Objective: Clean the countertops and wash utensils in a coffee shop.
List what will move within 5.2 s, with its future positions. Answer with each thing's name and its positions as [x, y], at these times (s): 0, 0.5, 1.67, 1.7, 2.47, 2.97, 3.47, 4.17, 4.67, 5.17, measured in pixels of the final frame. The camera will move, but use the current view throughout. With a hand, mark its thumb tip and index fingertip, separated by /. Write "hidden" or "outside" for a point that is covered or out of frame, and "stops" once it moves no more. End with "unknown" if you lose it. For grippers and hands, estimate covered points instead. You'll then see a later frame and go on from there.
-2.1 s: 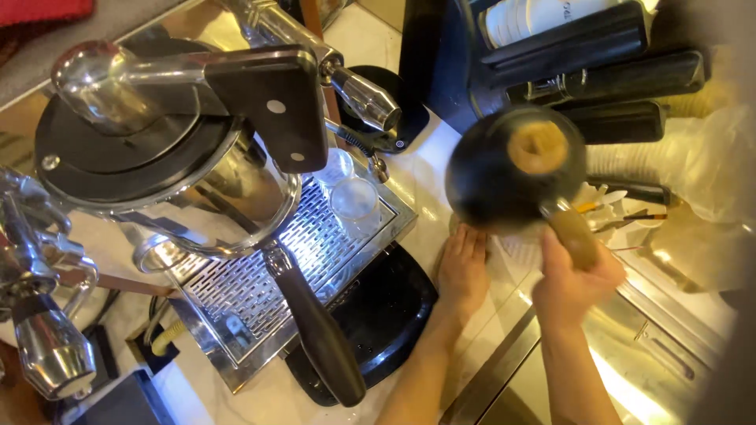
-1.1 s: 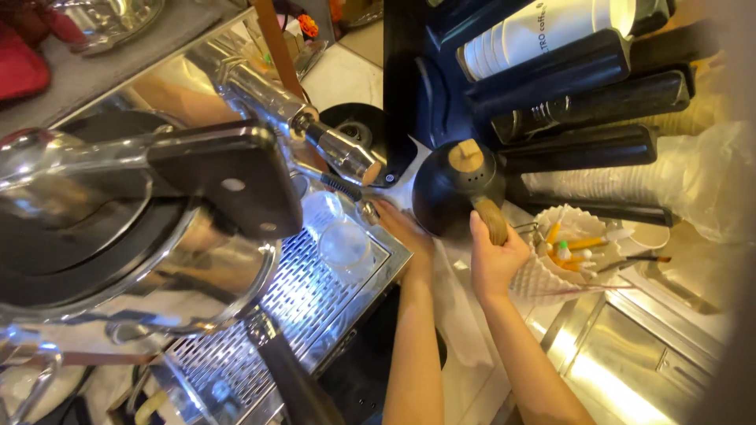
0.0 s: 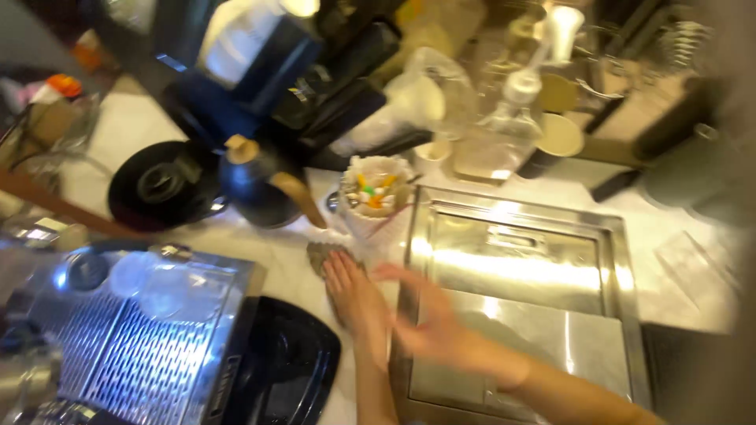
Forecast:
gray-brown cleaning cloth: [324, 256] [422, 271] [434, 167] [433, 166] [570, 195] [539, 199] [587, 176] [537, 171] [570, 166] [524, 149]
clear syrup pump bottle: [501, 136] [527, 131] [516, 126] [516, 126] [535, 124] stops
dark paper cup with white interior: [553, 143] [553, 143] [553, 143] [553, 143] [553, 143] [596, 144] [753, 280] [739, 279] [737, 294] [674, 191]
left hand: [361, 276]/[340, 257] [428, 297]/[432, 276] [447, 171]/[451, 146] [447, 170]/[450, 144] [561, 202]/[561, 197] [558, 214]/[549, 186] [597, 194]/[598, 170] [550, 190]/[555, 173] [562, 183]/[583, 173] [541, 172]/[536, 144]
right hand: [383, 292]/[395, 252] [480, 132]/[568, 110] [480, 137]/[551, 111] [479, 138]/[550, 111] [537, 159]/[576, 123] [585, 161]/[628, 136] [715, 288]/outside [697, 296]/[747, 260] [693, 315]/[741, 283] [636, 213]/[670, 179]

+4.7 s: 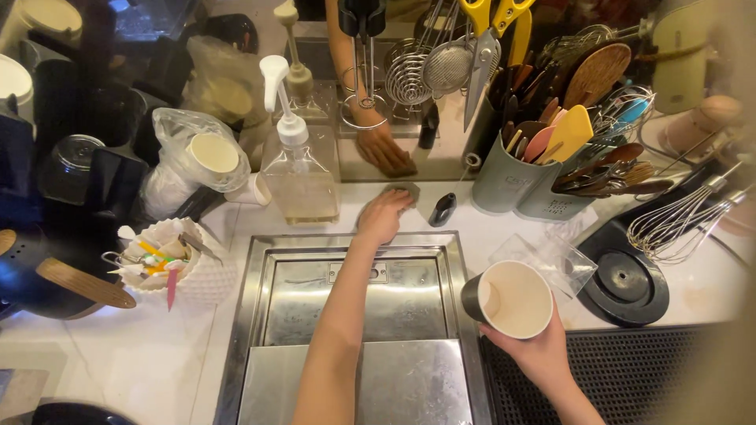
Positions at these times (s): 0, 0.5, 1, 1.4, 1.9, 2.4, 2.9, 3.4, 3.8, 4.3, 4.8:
gray-brown cleaning cloth: [398, 196] [352, 188] [352, 200] [412, 202] [435, 177] [432, 178] [456, 204] [517, 230] [579, 387] outside outside
dark paper cup with white interior: [512, 300] [441, 212] [379, 152] [397, 149] [397, 149] [397, 149] [397, 149] [397, 149] [397, 149] hidden hidden
black handheld milk frother: [443, 209] [443, 209] [443, 209] [443, 209] [485, 178] [469, 147] [467, 147] [467, 147] [467, 147] hidden hidden
left hand: [395, 213]/[411, 200] [373, 206]/[363, 181] [369, 214]/[360, 194] [417, 226]/[426, 202] [448, 201]/[445, 173] [443, 201]/[440, 172] [467, 231]/[472, 204] [503, 250]/[528, 236] [578, 363]/[591, 350] outside outside
right hand: [486, 329]/[519, 287] [422, 239]/[447, 200] [367, 175]/[402, 144] [496, 189]/[504, 206] [487, 170]/[496, 163] [464, 147]/[477, 137] [471, 328]/[474, 293] outside outside outside outside

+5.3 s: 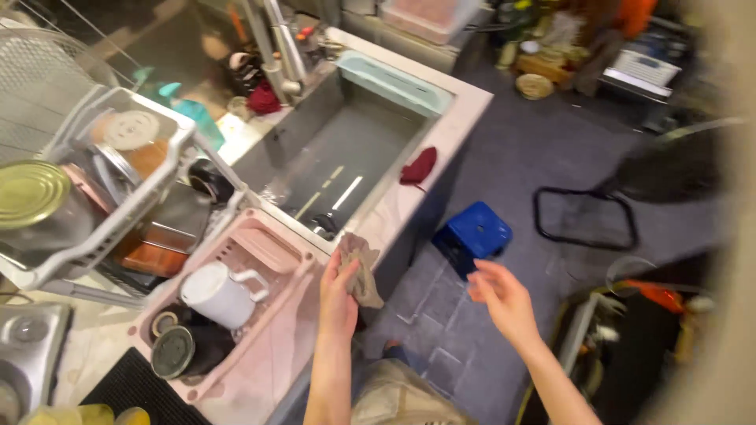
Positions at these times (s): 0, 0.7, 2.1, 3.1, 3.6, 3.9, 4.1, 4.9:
gray-brown cleaning cloth: [359, 269] [320, 164] [288, 171] [303, 143] [310, 150] [309, 171] [308, 188] [306, 177]
steel faucet handle: hidden [290, 93] [267, 119] stops
left hand: [354, 262]/[348, 242] [312, 156]/[308, 157] [290, 176]/[285, 169] [290, 165]/[288, 170] [283, 141]/[283, 149] [302, 147]/[309, 159] [288, 161]/[295, 170] [278, 160]/[274, 166]
right hand: [481, 282]/[477, 266] [294, 109]/[282, 101] [279, 164]/[279, 164] [301, 104]/[300, 110] [326, 132]/[325, 143] [302, 163]/[299, 178] [300, 188]/[292, 188] [306, 170]/[295, 174]

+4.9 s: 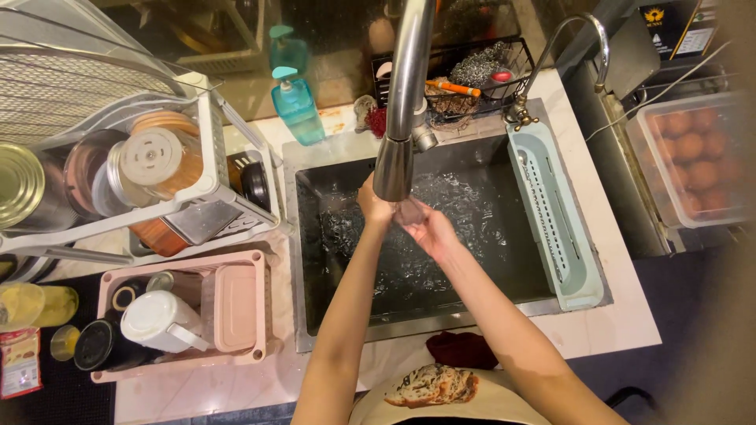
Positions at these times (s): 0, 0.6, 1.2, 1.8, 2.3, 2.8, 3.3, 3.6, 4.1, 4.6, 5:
gray-brown cleaning cloth: [409, 211] [410, 211] [418, 215] [401, 221] [420, 208] [417, 208] [409, 214] [394, 213] [383, 213] [406, 189] [393, 199]
left hand: [397, 177]/[391, 177] [412, 187]/[404, 188] [422, 190]/[420, 201] [398, 177]/[392, 179] [422, 216]/[401, 208] [433, 202]/[427, 206] [406, 184]/[399, 186] [380, 188]/[401, 182] [387, 191]/[393, 190] [381, 175]/[401, 170] [388, 176]/[398, 168]
right hand: [416, 203]/[405, 194] [445, 201]/[450, 197] [418, 187]/[399, 191] [411, 210]/[403, 202] [440, 189]/[430, 187] [418, 186]/[401, 187] [411, 199]/[400, 195] [391, 187]/[387, 187] [354, 175]/[366, 184] [434, 168]/[424, 170] [428, 160]/[422, 150]

